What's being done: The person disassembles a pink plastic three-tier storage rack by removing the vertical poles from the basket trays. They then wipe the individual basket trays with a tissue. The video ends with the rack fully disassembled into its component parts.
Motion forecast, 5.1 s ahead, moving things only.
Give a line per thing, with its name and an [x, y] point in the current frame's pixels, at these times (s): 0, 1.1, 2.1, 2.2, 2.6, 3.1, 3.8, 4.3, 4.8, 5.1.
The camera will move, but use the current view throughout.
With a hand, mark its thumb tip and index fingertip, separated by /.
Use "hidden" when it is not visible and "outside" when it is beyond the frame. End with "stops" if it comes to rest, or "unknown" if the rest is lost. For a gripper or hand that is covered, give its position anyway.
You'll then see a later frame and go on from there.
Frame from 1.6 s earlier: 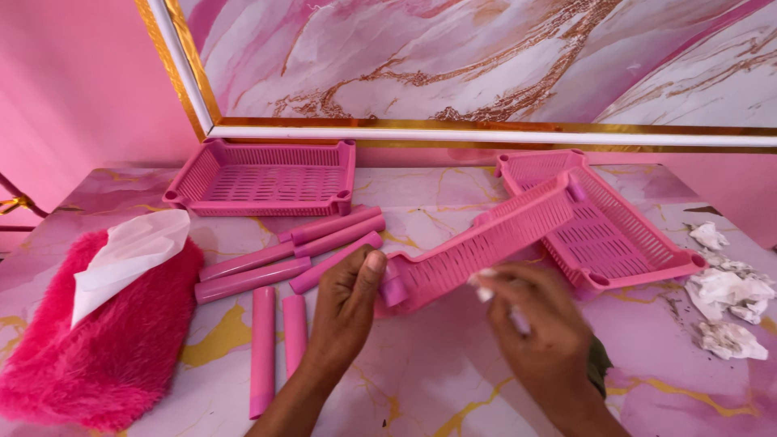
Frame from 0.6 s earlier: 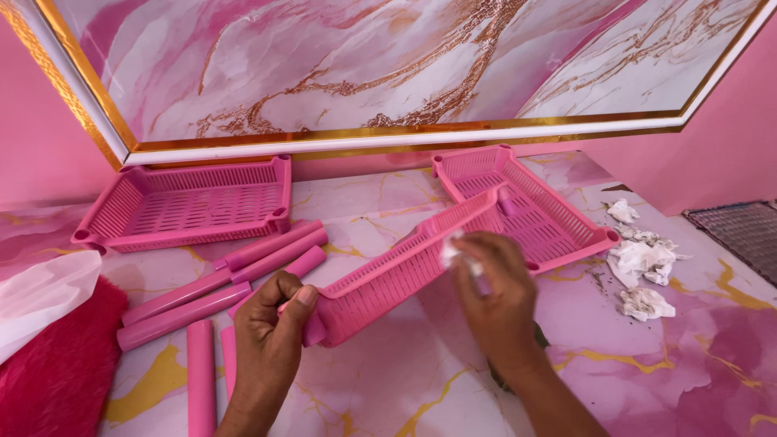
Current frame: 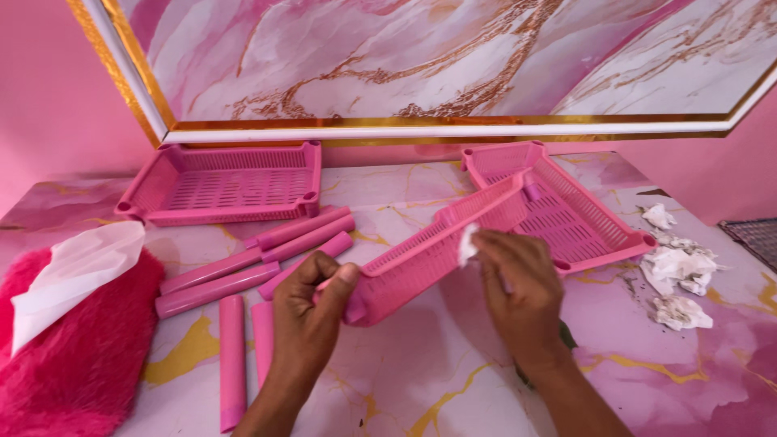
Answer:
pink plastic basket tray: [435, 252] [410, 276] [408, 292] [405, 292] [402, 284] [406, 285] [425, 299] [426, 298] [430, 301] [424, 303]
crumpled white tissue: [467, 245] [405, 342] [408, 293] [417, 261] [346, 285] [364, 277] [343, 290] [359, 280] [347, 292] [398, 253]
left hand: [349, 268]/[340, 293] [396, 396]/[373, 367] [319, 287]/[297, 262] [320, 292]/[306, 267] [328, 302]/[315, 259] [331, 316]/[316, 266] [344, 325]/[336, 283] stops
right hand: [479, 255]/[477, 235] [420, 365]/[409, 337] [428, 298]/[414, 281] [435, 268]/[427, 246] [379, 304]/[365, 287] [389, 299]/[384, 291] [372, 298]/[361, 284] [395, 288]/[373, 276] [385, 295]/[360, 287] [422, 256]/[407, 249]

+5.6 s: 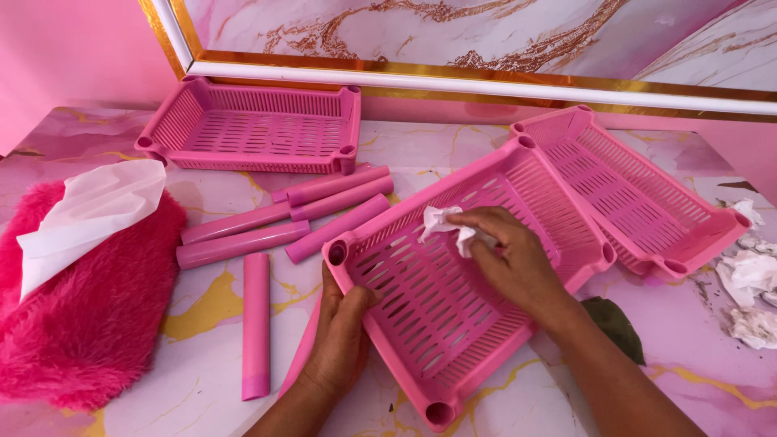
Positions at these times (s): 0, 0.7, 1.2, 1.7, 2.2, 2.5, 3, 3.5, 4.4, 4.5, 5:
pink plastic basket tray: [461, 269] [448, 266] [442, 262] [444, 262] [447, 274] [459, 292] [461, 288] [460, 288] [458, 287] [461, 289] [475, 288]
crumpled white tissue: [448, 227] [509, 255] [604, 285] [628, 285] stops
dark green cloth: [611, 333] [611, 333] [611, 333] [612, 355] [544, 241] [467, 219] [485, 211] [472, 220] [480, 211] [477, 215] [463, 204]
left hand: [372, 296]/[355, 238] [366, 291]/[343, 237] [360, 292]/[342, 236] [359, 293]/[343, 240] [362, 293]/[348, 237] [372, 296]/[364, 246] [375, 297]/[368, 251] [375, 296]/[368, 257] [375, 296]/[367, 258] [376, 296]/[369, 260] [376, 297]/[367, 250]
right hand: [474, 243]/[449, 221] [503, 248]/[500, 248] [588, 284]/[584, 263] [586, 348]/[598, 321] [539, 252]/[532, 217] [467, 241]/[455, 226] [493, 221]/[477, 208] [484, 227]/[465, 213] [483, 218]/[464, 210] [485, 218]/[468, 208] [460, 202]/[446, 183]

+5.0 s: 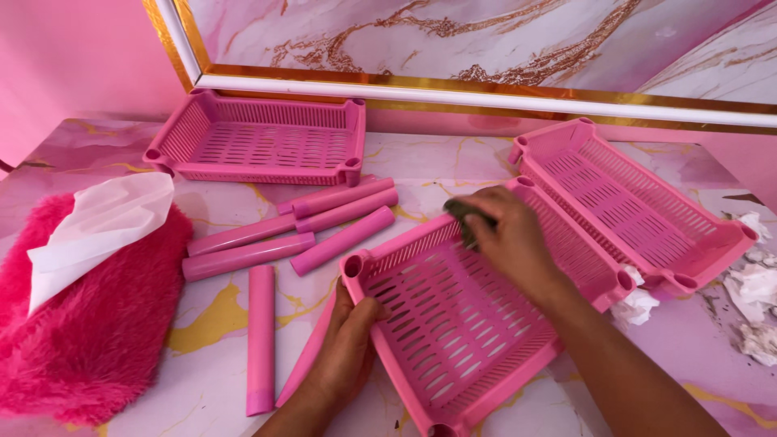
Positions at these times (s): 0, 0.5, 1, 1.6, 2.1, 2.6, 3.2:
pink plastic basket tray: [480, 301] [475, 301] [477, 302] [490, 303] [492, 305] [496, 308] [509, 291]
dark green cloth: [466, 218] [435, 233] [405, 255] [387, 273] [371, 288] [372, 300] [389, 311]
left hand: [380, 310]/[372, 262] [380, 309]/[372, 268] [361, 280]/[369, 256] [342, 266]/[376, 254] [350, 271]/[375, 254] [350, 272]/[374, 253] [350, 292]/[386, 284]
right hand: [463, 216]/[450, 197] [435, 228]/[423, 213] [399, 250]/[392, 230] [381, 313]/[359, 287] [381, 306]/[363, 284] [388, 311]/[379, 295] [395, 324]/[384, 310]

